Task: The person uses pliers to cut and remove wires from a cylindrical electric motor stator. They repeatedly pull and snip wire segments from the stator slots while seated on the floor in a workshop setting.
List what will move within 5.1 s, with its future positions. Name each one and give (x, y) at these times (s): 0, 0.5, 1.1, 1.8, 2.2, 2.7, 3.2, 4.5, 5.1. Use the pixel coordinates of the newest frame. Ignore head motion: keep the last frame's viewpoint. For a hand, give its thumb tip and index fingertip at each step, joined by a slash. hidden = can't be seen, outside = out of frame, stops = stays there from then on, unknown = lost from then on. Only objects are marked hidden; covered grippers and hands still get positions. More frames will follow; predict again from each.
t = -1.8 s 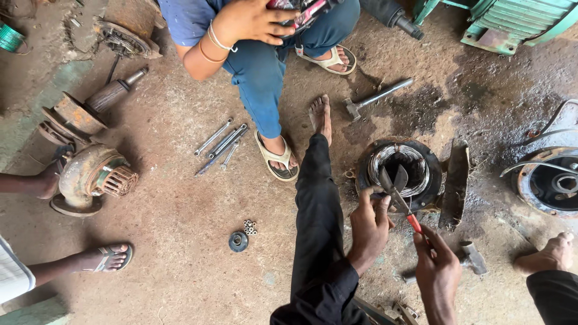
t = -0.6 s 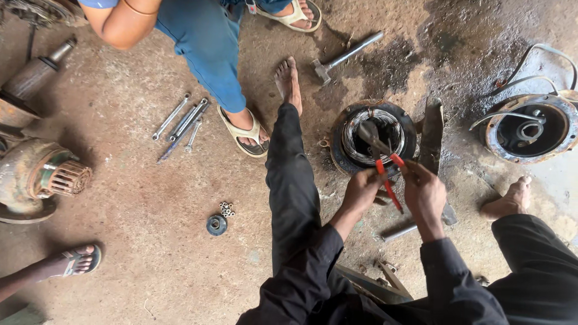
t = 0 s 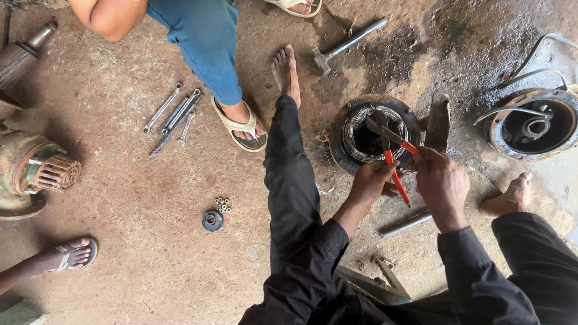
red-handled cutting pliers: (391, 147) (396, 143) (387, 145) (397, 142) (390, 149) (391, 149) (394, 217) (395, 196) (422, 173)
left hand: (394, 163)/(398, 168) (398, 161)/(404, 158) (380, 166)/(389, 170) (405, 160)/(413, 158) (389, 164)/(393, 171) (354, 113)/(353, 108) (372, 92)/(375, 85) (390, 191)/(406, 192) (402, 123)/(399, 121)
right hand: (417, 154)/(419, 150) (419, 150)/(418, 149) (416, 141)/(420, 139) (400, 181)/(424, 140) (394, 175)/(405, 146) (392, 185)/(404, 169) (380, 260)/(375, 235) (388, 235)/(381, 221) (429, 216)/(436, 185)

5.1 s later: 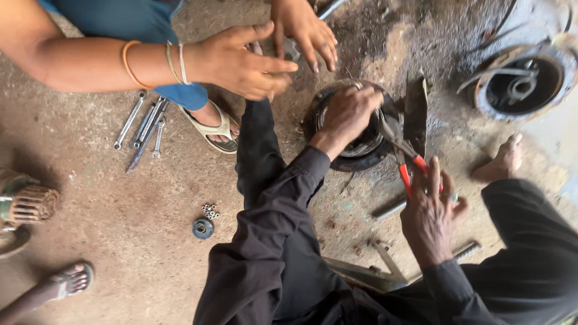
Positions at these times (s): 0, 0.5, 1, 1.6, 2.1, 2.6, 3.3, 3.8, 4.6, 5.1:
red-handled cutting pliers: (404, 154) (398, 147) (399, 148) (394, 139) (389, 149) (388, 150) (388, 142) (397, 144) (384, 146) (391, 139)
left hand: (378, 103)/(375, 101) (365, 88)/(363, 90) (365, 99)/(371, 96) (365, 96)/(372, 92) (361, 82)/(366, 79) (376, 113)/(377, 104) (368, 112)/(370, 105) (373, 115)/(367, 105) (373, 106)/(368, 102) (375, 106)/(371, 99)
right hand: (416, 199)/(419, 166) (381, 206)/(409, 156) (407, 188)/(413, 155) (407, 177)/(399, 148) (378, 189)/(386, 175) (378, 191)/(386, 179) (392, 182)/(396, 157) (399, 173)/(390, 166) (381, 179)/(392, 158) (403, 161)/(407, 155)

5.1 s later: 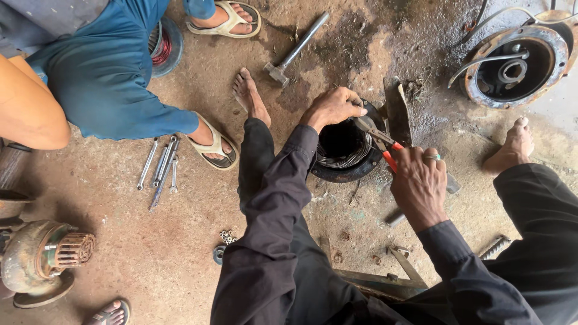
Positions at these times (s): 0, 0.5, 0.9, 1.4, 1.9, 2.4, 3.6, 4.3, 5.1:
red-handled cutting pliers: (384, 144) (386, 156) (419, 196) (403, 224) (410, 217) (378, 205) (335, 160) (334, 165) (332, 167)
left hand: (363, 115)/(359, 108) (358, 86)/(357, 89) (342, 116)/(338, 115) (320, 129)/(319, 131) (366, 205)/(365, 193) (364, 199)/(372, 207) (327, 173)/(337, 170) (335, 175)/(342, 176) (315, 161)/(317, 164)
right hand: (400, 162)/(403, 157) (378, 183)/(391, 184) (399, 240)/(392, 230) (401, 249)/(404, 243) (406, 239)/(408, 230) (383, 229)/(378, 214) (346, 169)/(338, 171) (336, 175)/(331, 174) (343, 178)/(336, 191)

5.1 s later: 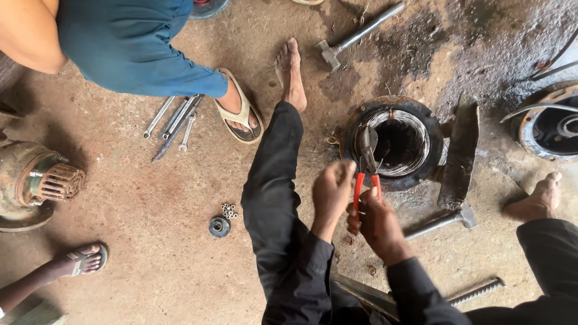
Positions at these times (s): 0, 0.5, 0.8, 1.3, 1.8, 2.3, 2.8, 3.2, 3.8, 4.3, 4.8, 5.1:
red-handled cutting pliers: (368, 173) (363, 176) (370, 202) (369, 170) (364, 162) (365, 158) (365, 155) (372, 150) (366, 159) (358, 158) (351, 161) (354, 163)
left hand: (353, 163)/(351, 165) (358, 124)/(357, 121) (362, 119)/(357, 118) (369, 120)/(361, 119) (370, 120)/(363, 119) (367, 116)/(359, 118) (333, 138)/(332, 130) (147, 140)/(164, 133) (234, 155)/(244, 143) (353, 124)/(351, 116) stops
right hand: (378, 189)/(364, 199) (364, 199)/(351, 192) (375, 228)/(368, 225) (375, 208)/(362, 181) (365, 173)/(348, 167) (360, 173)/(351, 173) (354, 187)/(360, 184) (362, 184)/(374, 177) (365, 189)/(380, 181) (360, 187)/(371, 179) (352, 188)/(360, 181) (354, 194)/(356, 182)

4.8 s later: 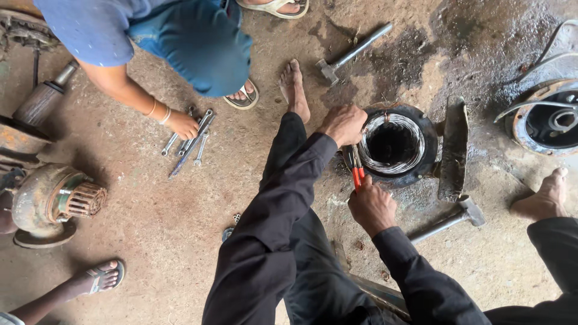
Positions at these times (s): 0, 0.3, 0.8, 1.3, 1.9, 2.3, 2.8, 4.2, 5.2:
red-handled cutting pliers: (356, 166) (358, 169) (358, 186) (371, 173) (361, 165) (359, 164) (357, 167) (448, 233) (416, 200)
left hand: (356, 131)/(355, 125) (359, 132)/(356, 126) (358, 127)/(358, 125) (358, 129)/(353, 126) (355, 131)/(357, 120) (354, 132)/(358, 119) (358, 132)/(357, 126) (270, 86)/(265, 80) (339, 121)/(338, 110)
right hand: (359, 192)/(366, 186) (361, 198)/(362, 187) (364, 225)/(360, 214) (383, 208)/(379, 198) (357, 188)/(354, 184) (344, 190)/(344, 175) (345, 179)/(345, 172) (432, 254)/(428, 262) (412, 232)/(405, 228)

